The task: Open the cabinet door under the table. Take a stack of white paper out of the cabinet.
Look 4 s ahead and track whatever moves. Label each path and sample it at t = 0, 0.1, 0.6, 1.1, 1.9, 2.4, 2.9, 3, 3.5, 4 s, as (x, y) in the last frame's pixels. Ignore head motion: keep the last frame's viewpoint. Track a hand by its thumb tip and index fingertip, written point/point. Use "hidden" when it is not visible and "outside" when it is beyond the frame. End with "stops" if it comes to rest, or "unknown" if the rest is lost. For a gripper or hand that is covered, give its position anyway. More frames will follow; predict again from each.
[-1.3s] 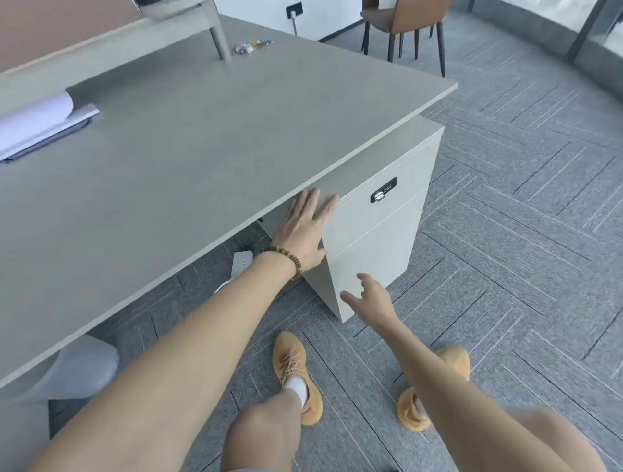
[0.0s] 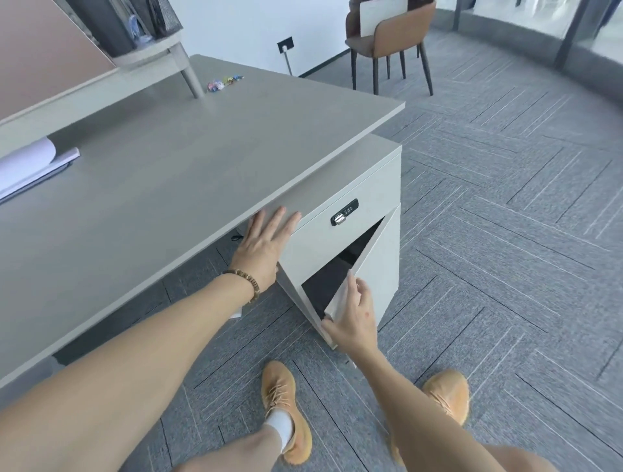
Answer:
light grey cabinet door: (373, 274) (380, 275) (416, 293) (444, 277) (459, 273) stops
stack of white paper: hidden hidden (339, 288) (339, 288) (339, 288) (339, 288) (339, 288) (335, 283) (352, 305) (353, 309)
left hand: (272, 263)/(293, 207) (273, 266)/(293, 208) (304, 277)/(290, 215) (307, 279)/(291, 221) (358, 308)/(336, 294) (357, 308)/(334, 306) (353, 303)/(326, 305) (355, 303)/(328, 306) (360, 334)/(337, 342) (356, 326)/(348, 334)
right hand: (324, 321)/(354, 272) (338, 327)/(362, 277) (452, 339)/(439, 286) (465, 293)/(495, 264) (404, 283)/(409, 263) (366, 306)/(372, 292) (365, 288)/(372, 273) (364, 290)/(372, 276) (386, 309)/(390, 307) (383, 316)/(386, 318)

